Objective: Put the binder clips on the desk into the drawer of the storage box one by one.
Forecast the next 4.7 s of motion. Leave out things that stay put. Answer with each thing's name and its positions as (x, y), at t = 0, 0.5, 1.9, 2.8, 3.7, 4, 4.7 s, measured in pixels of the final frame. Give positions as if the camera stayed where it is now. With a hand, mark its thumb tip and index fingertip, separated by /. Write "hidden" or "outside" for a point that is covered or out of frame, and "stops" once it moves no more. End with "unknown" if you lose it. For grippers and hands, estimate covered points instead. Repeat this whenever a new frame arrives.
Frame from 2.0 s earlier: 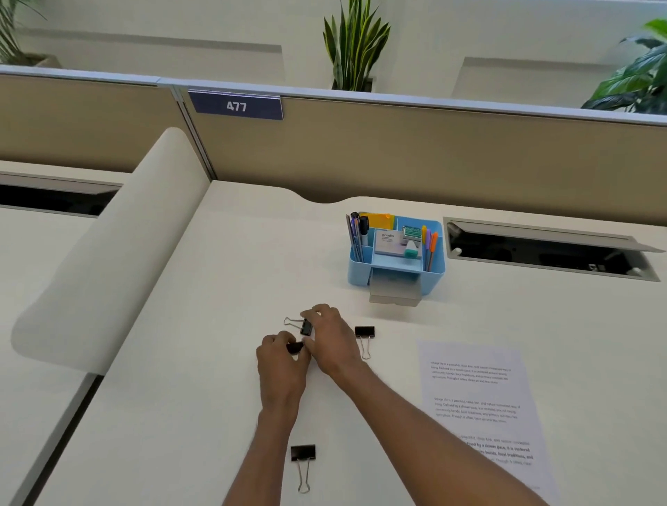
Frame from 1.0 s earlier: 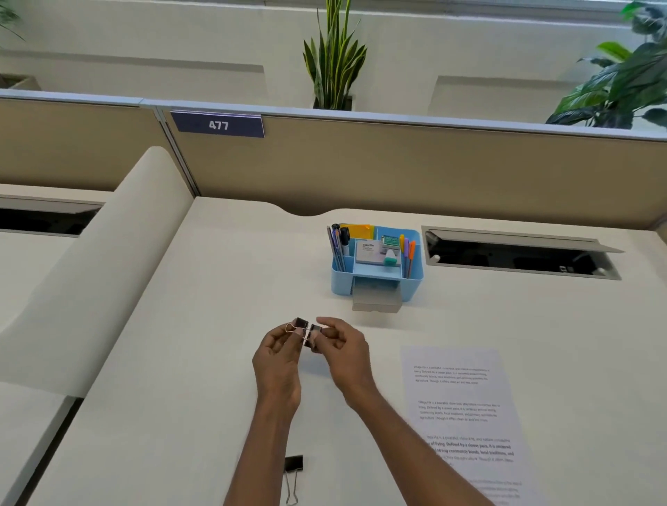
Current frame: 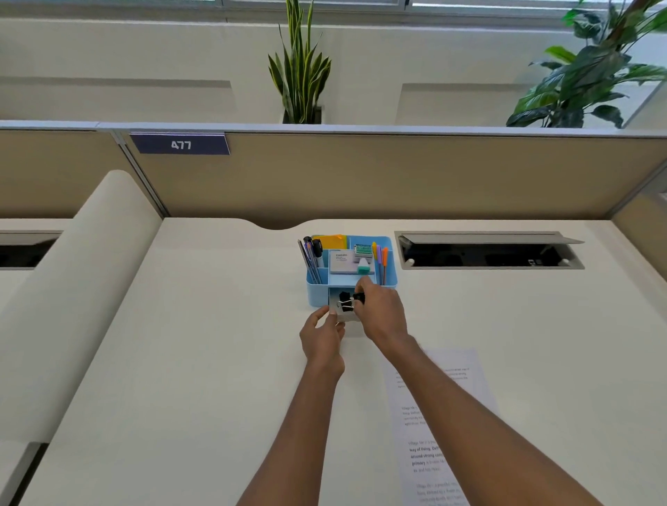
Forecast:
black binder clip: hidden hidden (270, 437) (291, 388) (348, 293) (340, 299) (348, 299)
black binder clip: (277, 492) (277, 492) (277, 492) (288, 404) (345, 303) (342, 308) (342, 307)
left hand: (334, 315)/(328, 306) (335, 314)/(330, 307) (262, 440)/(267, 432) (276, 396)/(290, 389) (325, 306)/(319, 301) (329, 308)/(329, 307) (332, 310)/(331, 308)
right hand: (356, 297)/(359, 289) (351, 305)/(351, 293) (274, 460)/(283, 425) (298, 409)/(289, 386) (363, 295)/(362, 287) (356, 299)/(352, 293) (361, 306)/(358, 293)

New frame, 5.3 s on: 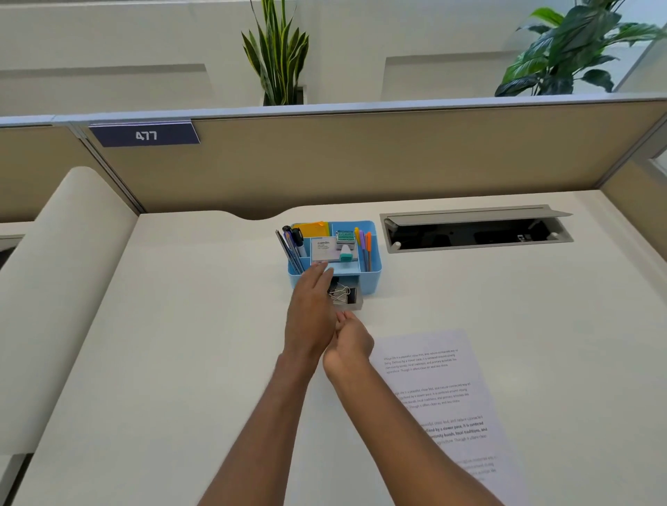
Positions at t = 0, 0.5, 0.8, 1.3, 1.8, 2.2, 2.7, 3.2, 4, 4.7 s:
translucent gray storage box drawer: (346, 296) (347, 290) (347, 284) (346, 284) (345, 286) (346, 286) (346, 280) (344, 287) (346, 280) (343, 288)
left hand: (323, 291)/(327, 265) (328, 288)/(336, 266) (333, 284)/(338, 269) (327, 284)/(334, 266) (327, 283)/(332, 265) (329, 280)/(333, 265) (332, 279)/(331, 265) (325, 281)/(330, 265) (333, 277)/(331, 262) (323, 304)/(325, 273)
right hand: (337, 322)/(337, 313) (341, 310)/(341, 303) (342, 293)/(336, 283) (351, 292)/(352, 291) (345, 286)/(348, 291) (349, 290)/(365, 291) (326, 309)/(333, 280) (345, 311)/(343, 299) (344, 288)/(343, 281) (353, 298)/(355, 286)

